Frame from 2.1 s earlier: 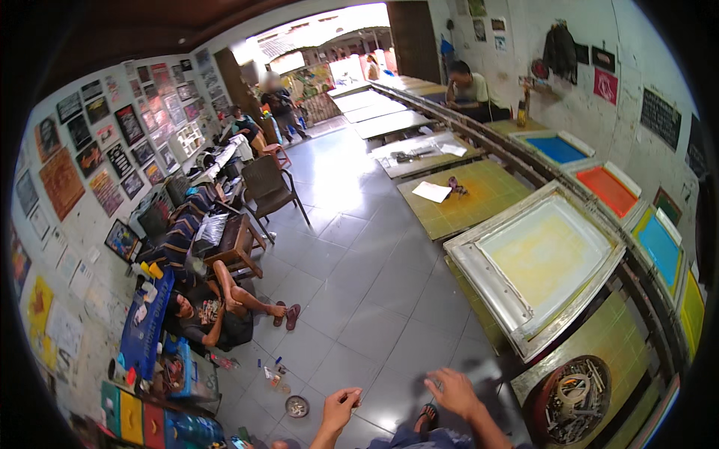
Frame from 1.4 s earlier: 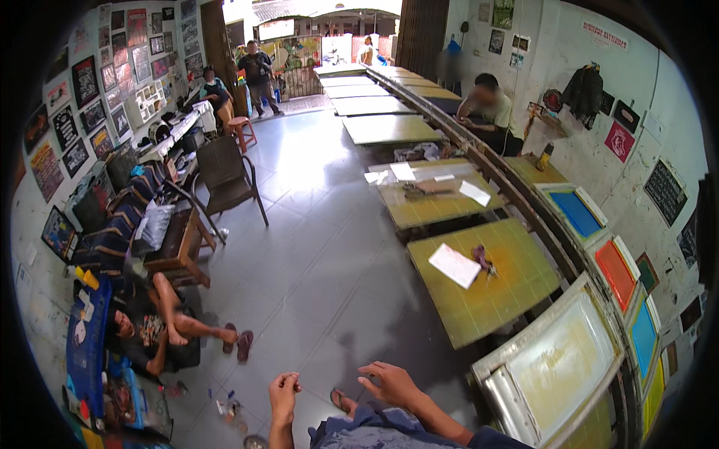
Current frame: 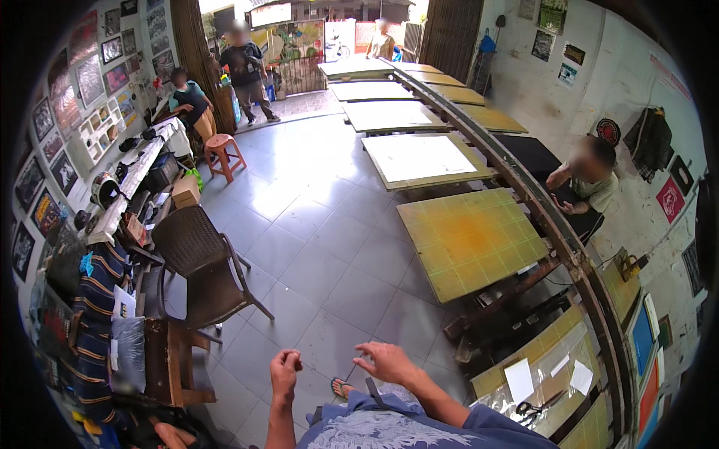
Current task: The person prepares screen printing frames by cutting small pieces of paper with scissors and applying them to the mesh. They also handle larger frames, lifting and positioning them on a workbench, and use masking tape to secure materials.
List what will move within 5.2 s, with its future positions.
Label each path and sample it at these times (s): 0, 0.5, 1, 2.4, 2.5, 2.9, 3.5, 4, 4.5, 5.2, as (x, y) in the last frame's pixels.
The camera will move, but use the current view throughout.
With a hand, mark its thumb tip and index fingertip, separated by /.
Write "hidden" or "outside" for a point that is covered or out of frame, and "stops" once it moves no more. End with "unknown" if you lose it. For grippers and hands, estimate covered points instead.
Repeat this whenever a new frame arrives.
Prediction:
left hand: (293, 353)/(297, 354) (286, 263)/(288, 264) (269, 200)/(272, 201) (311, 100)/(312, 101) (316, 99)/(317, 100) (337, 86)/(337, 87) (348, 87)/(349, 85) (349, 83)/(350, 85) (346, 87)/(347, 89) (337, 92)/(345, 90)
right hand: (358, 363)/(360, 350) (350, 288)/(355, 283) (319, 185)/(322, 182) (330, 100)/(333, 101) (334, 98)/(337, 99) (342, 95)/(346, 97) (348, 85)/(354, 86) (353, 79)/(357, 81) (348, 83)/(349, 85) (336, 91)/(338, 94)

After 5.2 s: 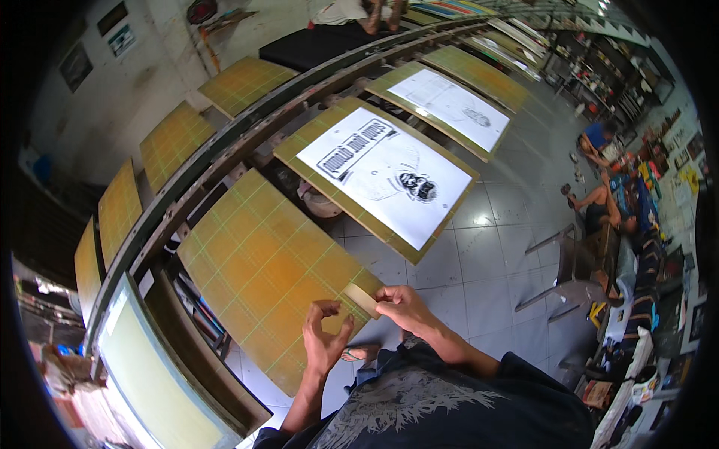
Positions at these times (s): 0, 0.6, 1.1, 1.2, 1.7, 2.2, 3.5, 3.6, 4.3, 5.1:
roll of beige tape: (361, 301) (502, 259) (550, 225) (553, 212) (560, 151) (560, 126) (545, 70) (545, 69) (552, 57) (541, 47)
left hand: (352, 320)/(341, 299) (493, 249)/(487, 248) (541, 218)/(544, 210) (550, 211)/(549, 203) (551, 153)/(557, 145) (553, 127)/(556, 123) (540, 71)/(540, 71) (541, 69)/(540, 69) (547, 56)/(545, 56) (534, 51)/(532, 50)
right hand: (375, 306)/(369, 305) (514, 275)/(506, 269) (551, 241)/(546, 238) (555, 227)/(550, 224) (562, 162)/(558, 164) (562, 133)/(558, 134) (548, 75)/(545, 77) (548, 73)/(546, 75) (555, 62)/(553, 61) (545, 48)/(543, 45)

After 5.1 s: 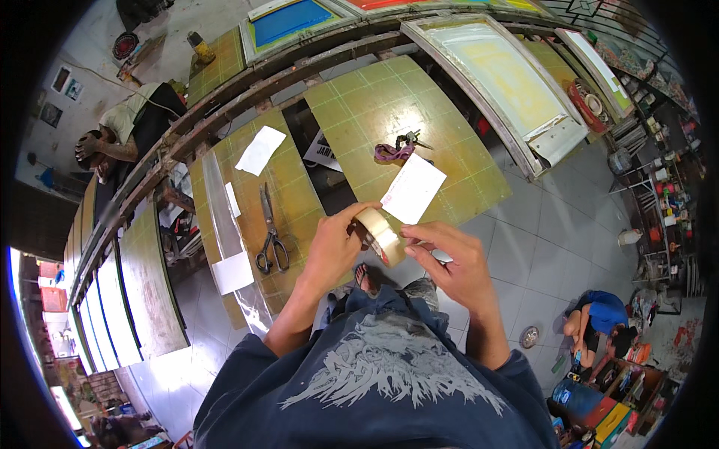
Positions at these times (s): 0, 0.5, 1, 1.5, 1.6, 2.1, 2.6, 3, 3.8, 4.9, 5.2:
roll of beige tape: (379, 237) (464, 226) (499, 224) (496, 206) (504, 200) (525, 195) (532, 192) (538, 197) (533, 205) (519, 222) (503, 230)
left hand: (360, 227)/(376, 210) (436, 212)/(444, 197) (477, 215)/(477, 193) (457, 198)/(472, 160) (465, 186)/(479, 151) (498, 181)/(509, 150) (518, 167)/(528, 145) (528, 173)/(539, 151) (512, 183)/(532, 162) (497, 205)/(520, 181) (477, 218)/(484, 199)
right hand: (412, 248)/(408, 223) (504, 229)/(507, 220) (533, 226)/(533, 224) (521, 225)/(530, 210) (528, 223)/(543, 193) (548, 219)/(555, 199) (543, 218)/(539, 206) (546, 224)/(542, 209) (546, 236)/(542, 220) (529, 247)/(522, 240) (529, 260)/(520, 217)

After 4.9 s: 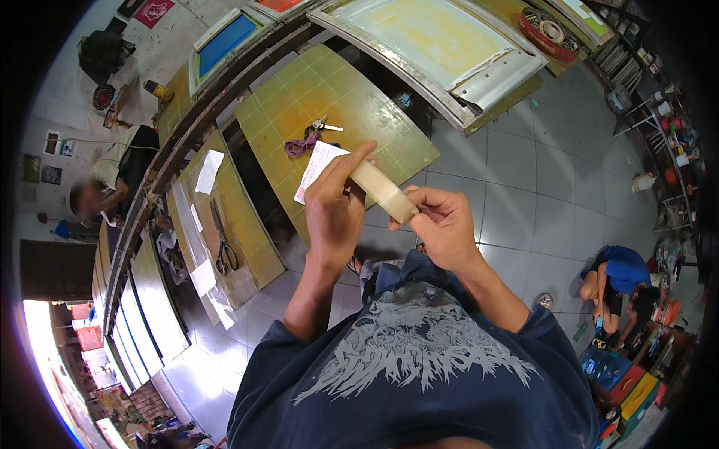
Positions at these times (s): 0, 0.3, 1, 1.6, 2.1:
roll of beige tape: (384, 192) (375, 205) (366, 254) (370, 233) (367, 222)
left hand: (360, 179)/(372, 144) (350, 196)/(362, 173) (364, 247)/(367, 247) (385, 250)/(378, 252) (380, 242)/(374, 247)
right hand: (407, 220)/(390, 214) (396, 238)/(387, 186) (382, 242)/(381, 235) (392, 216)/(395, 214) (388, 222)/(385, 191)

